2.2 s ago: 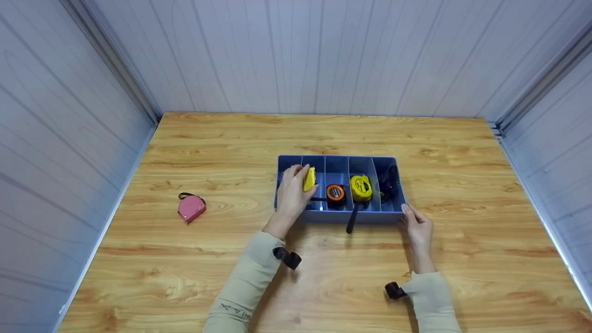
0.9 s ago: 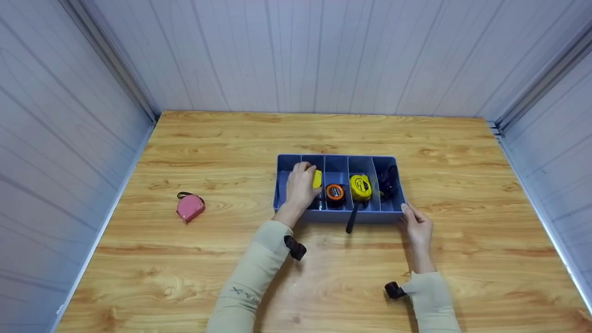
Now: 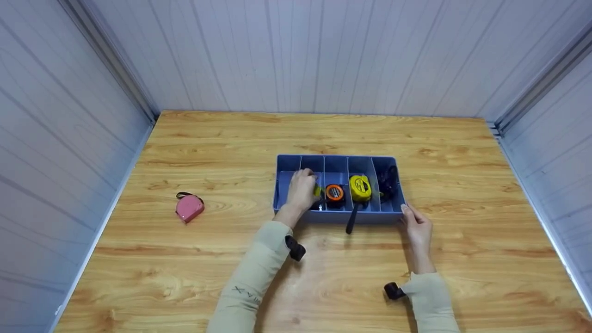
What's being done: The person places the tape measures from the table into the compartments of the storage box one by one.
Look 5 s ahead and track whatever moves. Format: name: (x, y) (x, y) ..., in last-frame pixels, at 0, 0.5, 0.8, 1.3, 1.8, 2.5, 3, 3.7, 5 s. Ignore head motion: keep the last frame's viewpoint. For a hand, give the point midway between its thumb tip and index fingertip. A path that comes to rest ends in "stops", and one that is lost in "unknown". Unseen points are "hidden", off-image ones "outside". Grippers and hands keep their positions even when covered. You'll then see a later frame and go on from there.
left hand: (315, 185) (315, 184) (314, 181) (309, 180) (297, 179) (273, 181) (249, 187) (217, 195) (191, 200)

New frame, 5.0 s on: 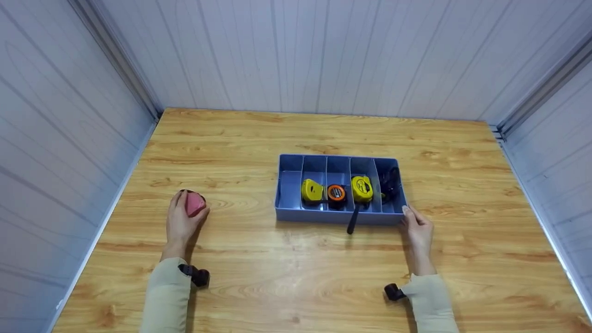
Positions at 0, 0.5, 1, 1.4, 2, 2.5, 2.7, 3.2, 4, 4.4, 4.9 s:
pink tape measure: (192, 204) (193, 205) (192, 203) (197, 199) (205, 195) (219, 193) (226, 192) (242, 194) (264, 190) (272, 186) (278, 182)
left hand: (193, 198) (192, 198) (192, 197) (196, 192) (205, 188) (220, 185) (226, 185) (243, 187) (265, 184) (273, 181) (280, 178)

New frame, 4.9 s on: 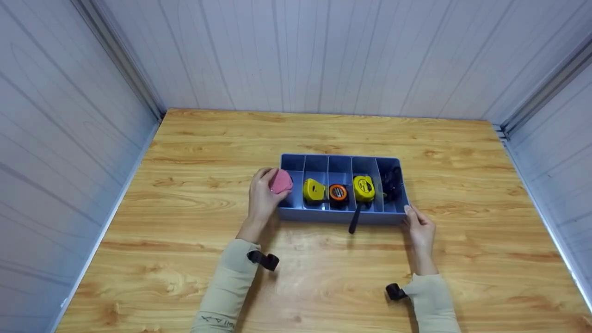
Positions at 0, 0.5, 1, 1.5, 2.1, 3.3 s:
pink tape measure: (280, 182) (285, 181) (289, 181) (292, 183) (294, 188) (293, 188)
left hand: (282, 178) (286, 176) (291, 177) (293, 180) (294, 183) (291, 178)

